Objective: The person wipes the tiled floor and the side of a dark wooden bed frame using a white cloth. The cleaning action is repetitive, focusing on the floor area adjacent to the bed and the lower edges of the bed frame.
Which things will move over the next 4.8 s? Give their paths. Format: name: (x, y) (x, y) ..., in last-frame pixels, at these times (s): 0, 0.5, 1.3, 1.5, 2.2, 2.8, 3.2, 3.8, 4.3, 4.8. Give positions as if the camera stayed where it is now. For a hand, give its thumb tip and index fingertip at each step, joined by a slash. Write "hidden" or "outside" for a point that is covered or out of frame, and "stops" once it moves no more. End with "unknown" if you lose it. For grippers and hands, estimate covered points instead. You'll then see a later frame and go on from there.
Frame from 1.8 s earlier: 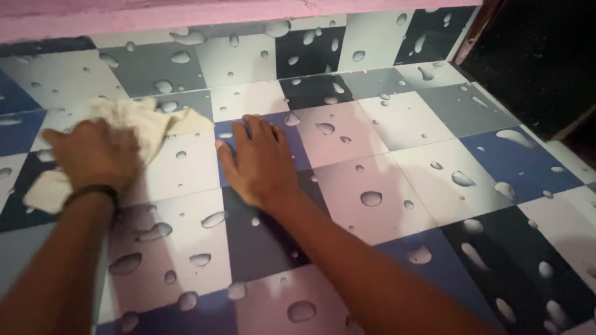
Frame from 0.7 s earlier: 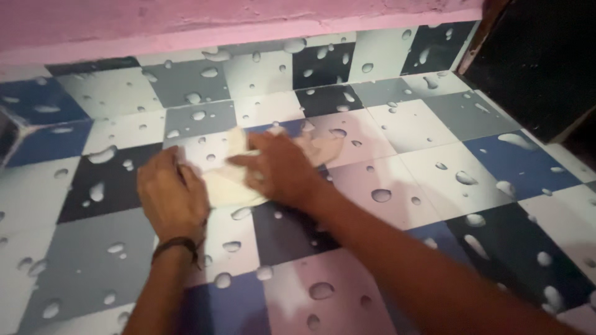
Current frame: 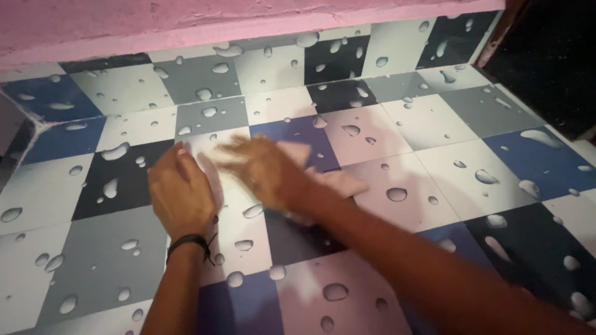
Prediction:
white cloth: (284, 172) (275, 167) (291, 141) (380, 106) (342, 98) (346, 136) (472, 147) (494, 143) (490, 144) (415, 135)
left hand: (182, 155)/(182, 148) (210, 162)/(195, 139) (243, 145)/(222, 119) (243, 144)/(227, 118) (224, 125)/(205, 112) (246, 130)/(233, 117) (301, 132)/(290, 114) (332, 133)/(331, 112) (336, 136)/(337, 121) (332, 133)/(330, 98)
right hand: (230, 175)/(213, 161) (245, 177)/(230, 152) (273, 145)/(249, 126) (366, 108)/(362, 93) (332, 100)/(329, 87) (315, 139)/(301, 112) (422, 124)/(423, 112) (453, 117)/(455, 105) (460, 125)/(449, 99) (379, 119)/(360, 97)

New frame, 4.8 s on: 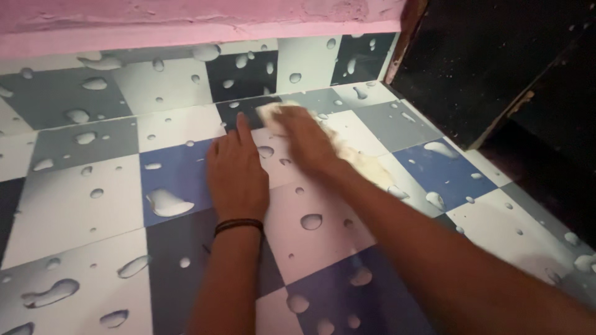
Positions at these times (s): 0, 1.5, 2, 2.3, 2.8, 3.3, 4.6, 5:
white cloth: (335, 149) hidden hidden hidden hidden outside (456, 216) (482, 219)

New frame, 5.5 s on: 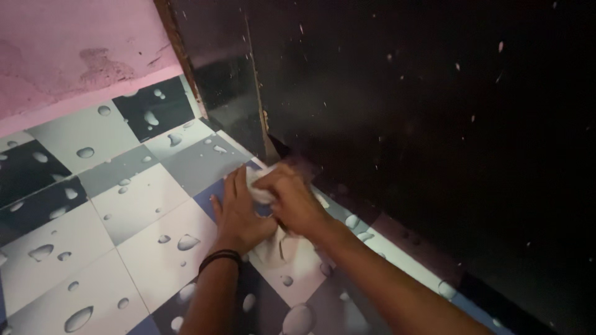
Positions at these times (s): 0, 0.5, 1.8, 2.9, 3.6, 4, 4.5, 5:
white cloth: (277, 219) (280, 220) hidden (145, 17) (202, 144) (211, 154) (206, 132) (214, 157)
right hand: (279, 197)/(257, 181) (269, 192)/(265, 180) unknown

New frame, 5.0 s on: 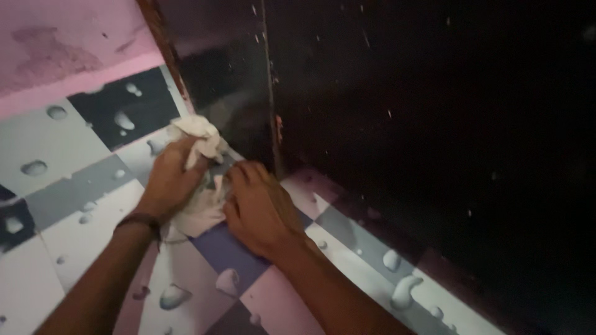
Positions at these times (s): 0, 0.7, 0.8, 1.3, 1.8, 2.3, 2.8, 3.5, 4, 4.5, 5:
white cloth: (200, 177) (199, 178) (193, 171) (203, 191) (203, 175) (190, 187) (202, 231) (183, 201) (189, 192) (195, 209) (211, 234)
left hand: (203, 160)/(200, 141) (196, 154)/(197, 140) (192, 135)/(174, 118) (215, 172)/(211, 156) (204, 161)/(204, 139) (182, 137)/(169, 124) (212, 191)/(221, 172) (169, 155)/(164, 149) (192, 148)/(193, 131) (220, 162)/(210, 145) (221, 183)/(222, 172)
right hand: (232, 199)/(232, 174) (222, 194)/(223, 167) (224, 194)/(224, 168) (224, 198)/(229, 174) (216, 193)/(225, 171) (226, 190)/(231, 171) (228, 191)/(230, 174) (225, 191)/(229, 171) (220, 199)/(224, 167) (221, 193)/(221, 175) (227, 195)/(228, 181)

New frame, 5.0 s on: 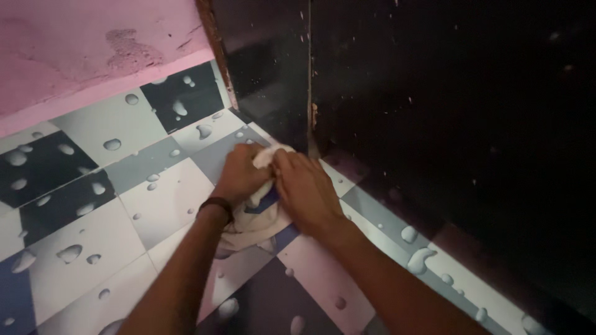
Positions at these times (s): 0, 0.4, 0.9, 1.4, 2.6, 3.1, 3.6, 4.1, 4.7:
white cloth: (256, 209) (259, 197) (258, 208) (298, 234) (276, 222) (269, 221) (283, 228) (271, 226) (265, 219)
left hand: (266, 165)/(267, 156) (275, 157)/(264, 146) (265, 154)/(251, 147) (312, 188)/(305, 173) (289, 158)/(284, 145) (272, 155)/(261, 148) (291, 176)/(285, 160) (305, 187)/(302, 165) (292, 164)/(289, 148)
right hand: (277, 173)/(278, 161) (310, 173)/(323, 155) (324, 182)/(331, 161) (323, 190)/(336, 144) (331, 186)/(335, 143) (331, 183)/(339, 143) (331, 182)/(338, 142) (329, 183)/(334, 139) (334, 175)/(334, 145)

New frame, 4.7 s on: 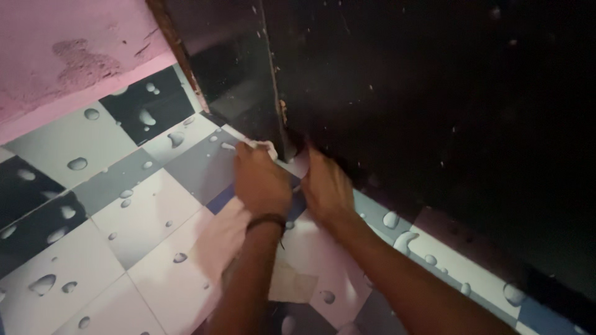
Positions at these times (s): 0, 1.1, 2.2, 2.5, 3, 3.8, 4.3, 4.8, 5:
white cloth: (247, 223) (248, 237) (245, 195) (269, 219) (249, 197) (232, 181) (255, 201) (224, 182) (233, 188)
left hand: (268, 165)/(264, 148) (257, 168)/(247, 159) (242, 142)/(229, 121) (275, 175)/(263, 139) (226, 153)/(214, 127) (238, 140)/(227, 127) (295, 178)/(292, 162) (239, 134)/(218, 127) (254, 147)/(241, 136)
right hand: (313, 171)/(310, 140) (306, 174)/(311, 146) (304, 175)/(309, 148) (307, 177)/(312, 149) (311, 175)/(312, 138) (302, 181)/(308, 151) (306, 164)/(306, 158) (301, 172)/(303, 158) (303, 172)/(304, 162)

